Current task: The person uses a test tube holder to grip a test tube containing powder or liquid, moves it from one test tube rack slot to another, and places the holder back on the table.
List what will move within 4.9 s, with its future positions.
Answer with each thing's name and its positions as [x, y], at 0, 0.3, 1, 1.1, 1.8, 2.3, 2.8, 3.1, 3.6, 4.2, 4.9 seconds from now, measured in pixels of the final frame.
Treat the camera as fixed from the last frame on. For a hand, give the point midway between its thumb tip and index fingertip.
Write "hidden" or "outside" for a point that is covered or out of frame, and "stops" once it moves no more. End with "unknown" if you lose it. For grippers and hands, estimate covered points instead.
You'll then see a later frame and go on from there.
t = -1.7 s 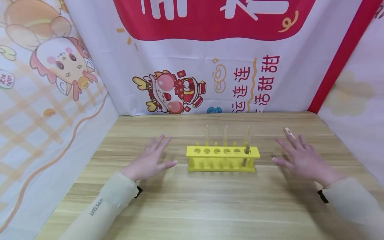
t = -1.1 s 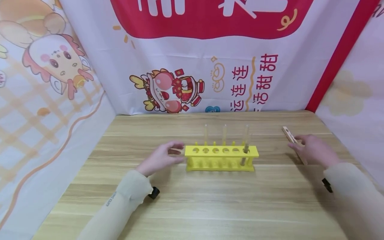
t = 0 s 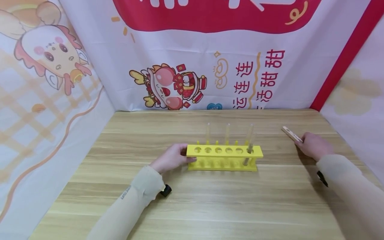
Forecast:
wooden test tube holder: [296, 137] [297, 134] [291, 128] [290, 129] [279, 133] [270, 133] [269, 132] [268, 134] [268, 133] [265, 137] [262, 147]
right hand: [296, 145] [298, 141] [294, 134] [293, 134] [286, 136] [279, 136] [278, 136] [276, 138] [277, 137] [275, 141] [270, 150]

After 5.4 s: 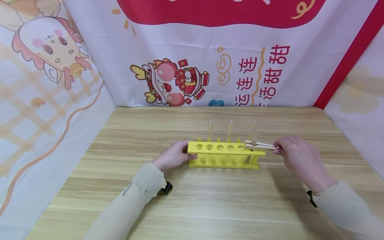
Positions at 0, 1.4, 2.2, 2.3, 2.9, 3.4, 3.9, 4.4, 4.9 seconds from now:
wooden test tube holder: [265, 146] [271, 133] [271, 123] [270, 123] [267, 126] [265, 129] [261, 133] [259, 137] [257, 140]
glass test tube with brown powder: [252, 148] [257, 136] [255, 124] [254, 124] [252, 126] [250, 130] [247, 134] [246, 138] [244, 142]
right hand: [270, 149] [279, 136] [279, 125] [279, 125] [276, 128] [272, 132] [268, 137] [266, 140] [264, 144]

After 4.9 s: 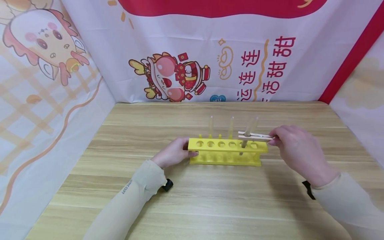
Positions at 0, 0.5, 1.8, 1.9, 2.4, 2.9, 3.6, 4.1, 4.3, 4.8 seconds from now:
wooden test tube holder: [260, 137] [258, 139] [256, 143] [256, 143] [257, 142] [259, 138] [265, 125] [279, 112] [285, 111] [297, 111]
right hand: [266, 141] [265, 142] [263, 146] [263, 146] [264, 146] [267, 141] [273, 130] [286, 117] [293, 117] [302, 119]

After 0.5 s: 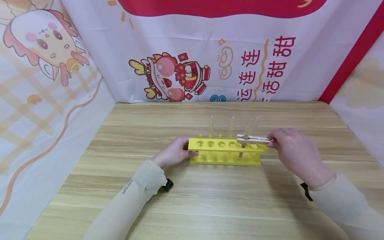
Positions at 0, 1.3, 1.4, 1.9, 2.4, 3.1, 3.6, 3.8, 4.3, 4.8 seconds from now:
wooden test tube holder: [258, 139] [256, 143] [256, 143] [257, 142] [259, 137] [265, 125] [279, 112] [285, 111] [297, 111] [304, 123]
right hand: [265, 142] [263, 146] [263, 146] [264, 145] [267, 141] [274, 130] [286, 117] [293, 117] [302, 119] [306, 132]

